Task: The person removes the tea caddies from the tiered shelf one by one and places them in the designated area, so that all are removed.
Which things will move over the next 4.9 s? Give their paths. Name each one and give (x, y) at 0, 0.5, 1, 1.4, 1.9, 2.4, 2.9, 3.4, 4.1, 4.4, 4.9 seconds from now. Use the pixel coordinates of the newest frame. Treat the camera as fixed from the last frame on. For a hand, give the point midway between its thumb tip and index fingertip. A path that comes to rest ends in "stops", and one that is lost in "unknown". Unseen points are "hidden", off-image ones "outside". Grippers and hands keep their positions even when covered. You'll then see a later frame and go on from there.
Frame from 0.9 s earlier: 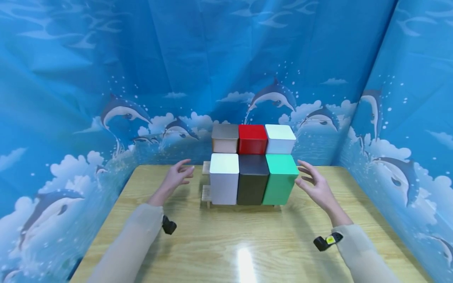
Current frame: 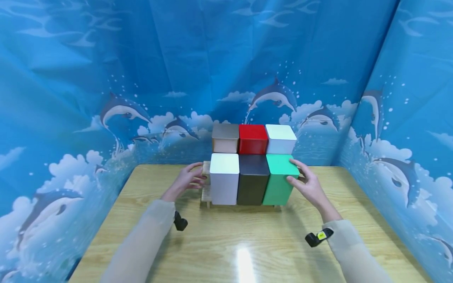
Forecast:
green tea caddy: (280, 179) (280, 179) (281, 181) (283, 186) (290, 195) (283, 205) (274, 213) (262, 217) (246, 219) (240, 221) (234, 222)
right hand: (289, 168) (289, 169) (291, 173) (295, 179) (301, 186) (296, 196) (287, 204) (275, 209) (257, 211) (251, 212) (244, 213)

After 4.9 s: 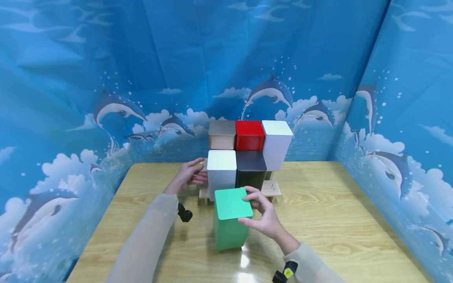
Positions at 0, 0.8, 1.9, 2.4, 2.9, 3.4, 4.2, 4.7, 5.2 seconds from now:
green tea caddy: (232, 219) (217, 213) (207, 217) stops
right hand: (242, 209) (225, 207) (218, 211) (239, 201) (262, 195) (274, 182) (265, 166) (261, 165) (261, 171)

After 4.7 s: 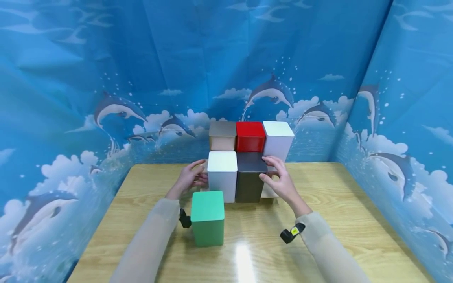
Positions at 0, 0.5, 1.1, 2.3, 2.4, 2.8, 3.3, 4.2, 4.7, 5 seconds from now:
black tea caddy: (251, 177) (252, 179) (252, 181) (258, 191) (259, 192) (262, 195) (259, 204) (249, 212) (244, 215) (242, 216)
right hand: (261, 167) (262, 172) (262, 178) (269, 185) (270, 186) (274, 190) (271, 197) (259, 206) (254, 208) (249, 209)

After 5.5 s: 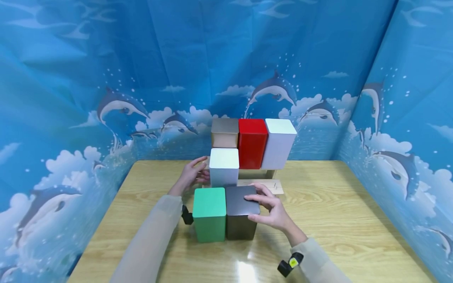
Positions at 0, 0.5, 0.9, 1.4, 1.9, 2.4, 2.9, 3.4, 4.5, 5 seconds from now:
right hand: (247, 207) (247, 207) (247, 207) (255, 190) (249, 173) (240, 165) (233, 162) (230, 164) (227, 169) (228, 169)

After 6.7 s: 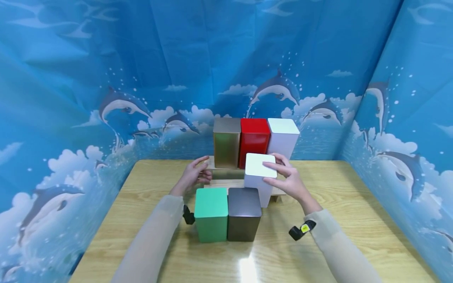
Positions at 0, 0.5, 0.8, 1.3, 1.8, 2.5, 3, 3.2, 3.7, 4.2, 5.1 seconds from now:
white tea caddy: (259, 179) (272, 182) (278, 186) (281, 198) (280, 210) (278, 214) stops
right hand: (264, 171) (278, 175) (285, 178) (290, 192) (288, 204) (285, 210) (284, 210) (283, 210) (282, 210) (286, 207) (296, 191)

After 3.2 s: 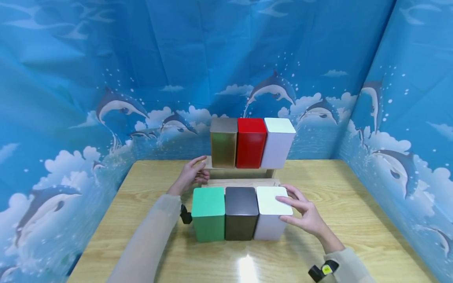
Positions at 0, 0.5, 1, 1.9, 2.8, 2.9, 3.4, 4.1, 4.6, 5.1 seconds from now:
right hand: (279, 208) (279, 209) (283, 206) (292, 190) (292, 171) (293, 169) (294, 158) (300, 139) (297, 129) (288, 124)

